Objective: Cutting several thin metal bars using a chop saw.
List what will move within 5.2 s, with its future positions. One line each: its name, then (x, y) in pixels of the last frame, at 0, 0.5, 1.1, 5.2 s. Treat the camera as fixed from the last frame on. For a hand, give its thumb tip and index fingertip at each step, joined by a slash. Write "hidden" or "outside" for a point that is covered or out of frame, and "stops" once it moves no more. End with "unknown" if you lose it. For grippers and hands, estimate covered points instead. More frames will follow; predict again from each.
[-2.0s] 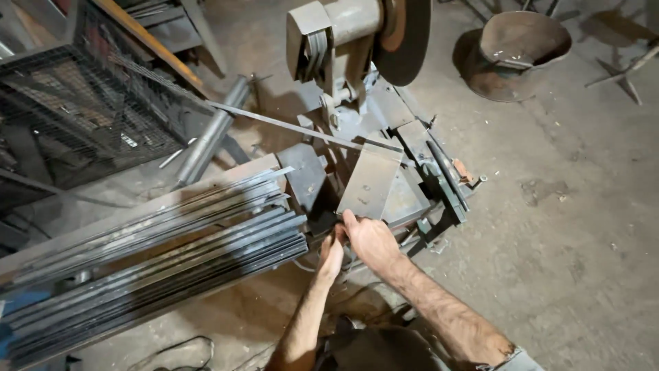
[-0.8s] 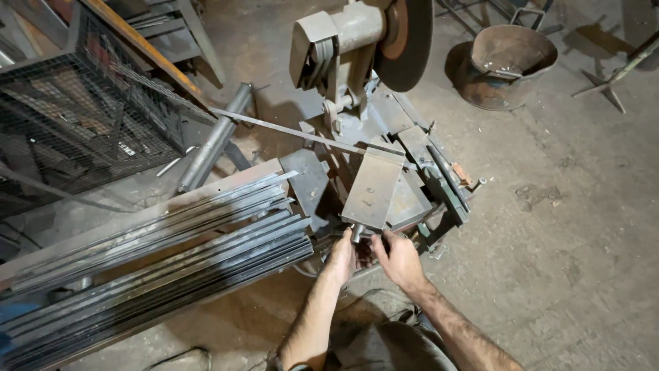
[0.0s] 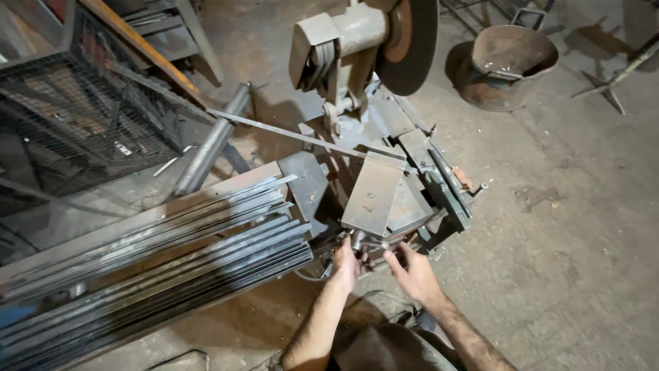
steel vise T-handle: (358, 240) (365, 240) (358, 244) (344, 219)
left hand: (348, 233)/(361, 243) (363, 239)/(359, 255) (354, 243)/(356, 267) (218, 201)/(215, 201)
right hand: (387, 251)/(398, 243) (377, 248)/(376, 243) (373, 245)/(386, 257) unknown

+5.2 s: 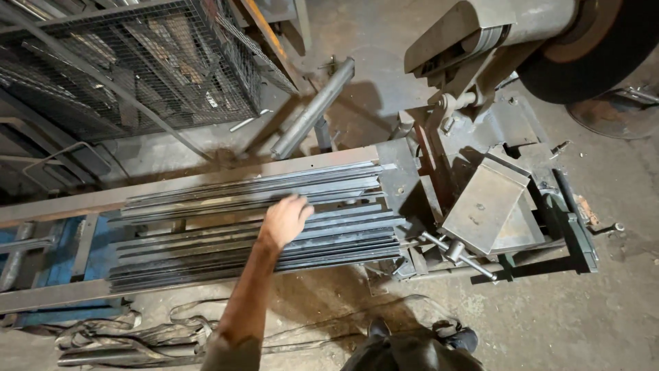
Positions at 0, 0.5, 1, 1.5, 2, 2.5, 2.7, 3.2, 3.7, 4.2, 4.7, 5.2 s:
long thin metal bar: hidden (251, 221) (258, 218) (563, 268) (405, 148) (397, 143) (395, 141) (390, 142) (393, 141) (392, 140) (394, 141) (402, 140)
steel vise T-handle: (455, 253) (455, 253) (455, 253) (455, 253) (455, 253) (455, 253) (455, 253) (455, 253) (450, 256) (437, 259) (453, 257) (460, 252)
left hand: (302, 204)/(298, 202) (298, 231)/(293, 225) (301, 223)/(293, 218) (594, 280)/(594, 281) (456, 154)/(445, 162) (440, 161)/(427, 168) (435, 164)/(438, 162) (437, 166)/(432, 165) (440, 166)/(433, 166) (438, 165)/(436, 165) (440, 166)/(441, 162) (446, 164)/(447, 161)

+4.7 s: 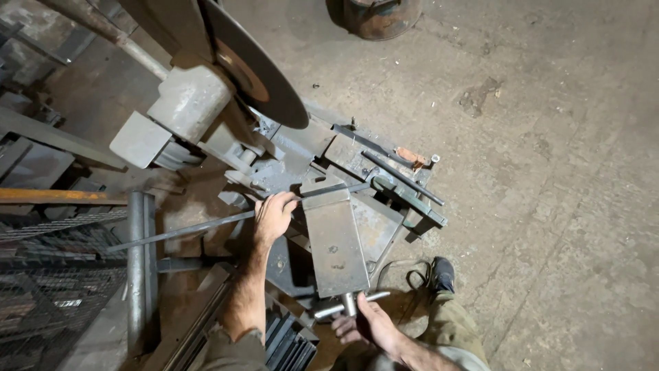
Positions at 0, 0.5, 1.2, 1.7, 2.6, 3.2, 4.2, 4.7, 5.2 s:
long thin metal bar: (242, 216) (245, 214) (241, 214) (241, 214) (246, 214) (246, 214) (252, 209) (251, 208) (257, 208)
steel vise T-handle: (350, 305) (347, 305) (342, 310) (346, 309) (349, 304) (344, 307) (351, 295) stops
left hand: (296, 203)/(295, 197) (297, 201)/(296, 196) (293, 201)/(293, 199) (295, 203)/(294, 200) (307, 272)/(308, 275) (318, 289)/(313, 294) (324, 294)/(312, 300) stops
right hand: (360, 292)/(338, 314) (345, 332)/(361, 315) (335, 313)/(352, 307) (339, 311)/(345, 311) (369, 300)/(379, 297) (372, 301)/(388, 300) (370, 182)/(367, 172) (375, 178)/(368, 172) (379, 177)/(373, 172)

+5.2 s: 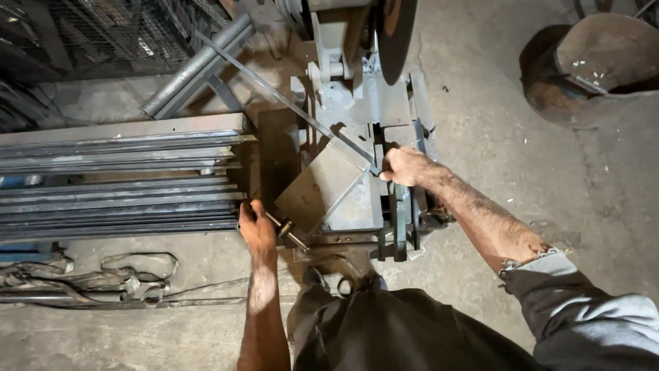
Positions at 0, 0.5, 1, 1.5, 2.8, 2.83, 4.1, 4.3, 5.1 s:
left hand: (257, 200)/(254, 200) (257, 199)/(270, 205) (287, 213)/(290, 230) (309, 230)/(303, 229) (328, 276)/(320, 268) (327, 276)/(318, 269) (321, 263)/(321, 261) (323, 265)/(317, 264) (292, 299)/(289, 303)
right hand: (383, 178)/(386, 171) (380, 175)/(385, 167) (379, 176)/(384, 166) (337, 240)/(346, 237) (401, 284)/(406, 282) (399, 285)/(404, 283) (360, 228)/(367, 224) (361, 194)/(374, 187) (425, 188)/(433, 184)

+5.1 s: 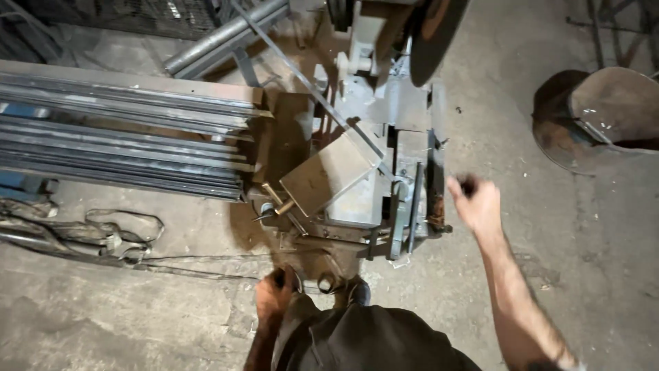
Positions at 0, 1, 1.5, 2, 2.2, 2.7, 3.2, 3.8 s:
short dark metal rod: (415, 208) (428, 215) (478, 251) (534, 311) (533, 332) (517, 259) (482, 210) (474, 195)
chop saw head with disc and lever: (407, 15) (407, 15) (407, 15) outside (417, 2) (428, 67) (412, 84) (409, 77)
left hand: (294, 271)/(289, 275) (304, 226)/(299, 221) (307, 59)/(293, 60) outside outside (375, 157)/(393, 168) (397, 230)/(403, 170) (416, 215)/(364, 208)
right hand: (444, 184)/(451, 183) (419, 245)/(414, 254) (470, 284)/(464, 278) (516, 348)/(493, 355) (528, 360)/outside (526, 276)/(499, 272) (491, 226)/(487, 227) (480, 206)/(472, 191)

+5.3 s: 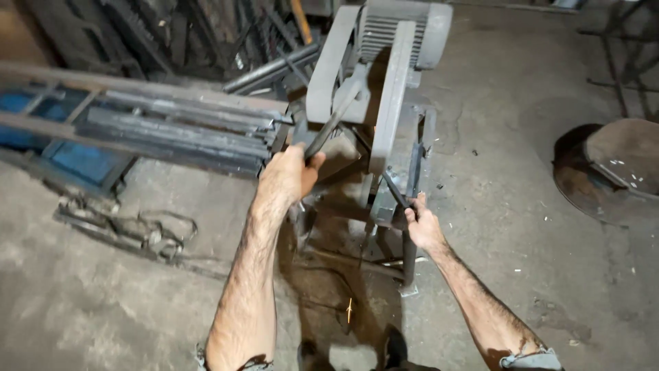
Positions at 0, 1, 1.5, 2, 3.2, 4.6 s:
short dark metal rod: (397, 196) (376, 195) (372, 194) (373, 194) (375, 197) (389, 195)
chop saw head with disc and lever: (374, 98) (364, 94) (366, 90) (366, 90) (364, 86) (364, 83)
left hand: (323, 153)/(305, 152) (310, 159)/(307, 153) (309, 153)/(305, 142) stops
right hand: (408, 207)/(410, 196) (376, 208)/(384, 193) (369, 207)/(379, 192) (371, 207)/(382, 188) (375, 204)/(382, 189) (397, 203)/(399, 196)

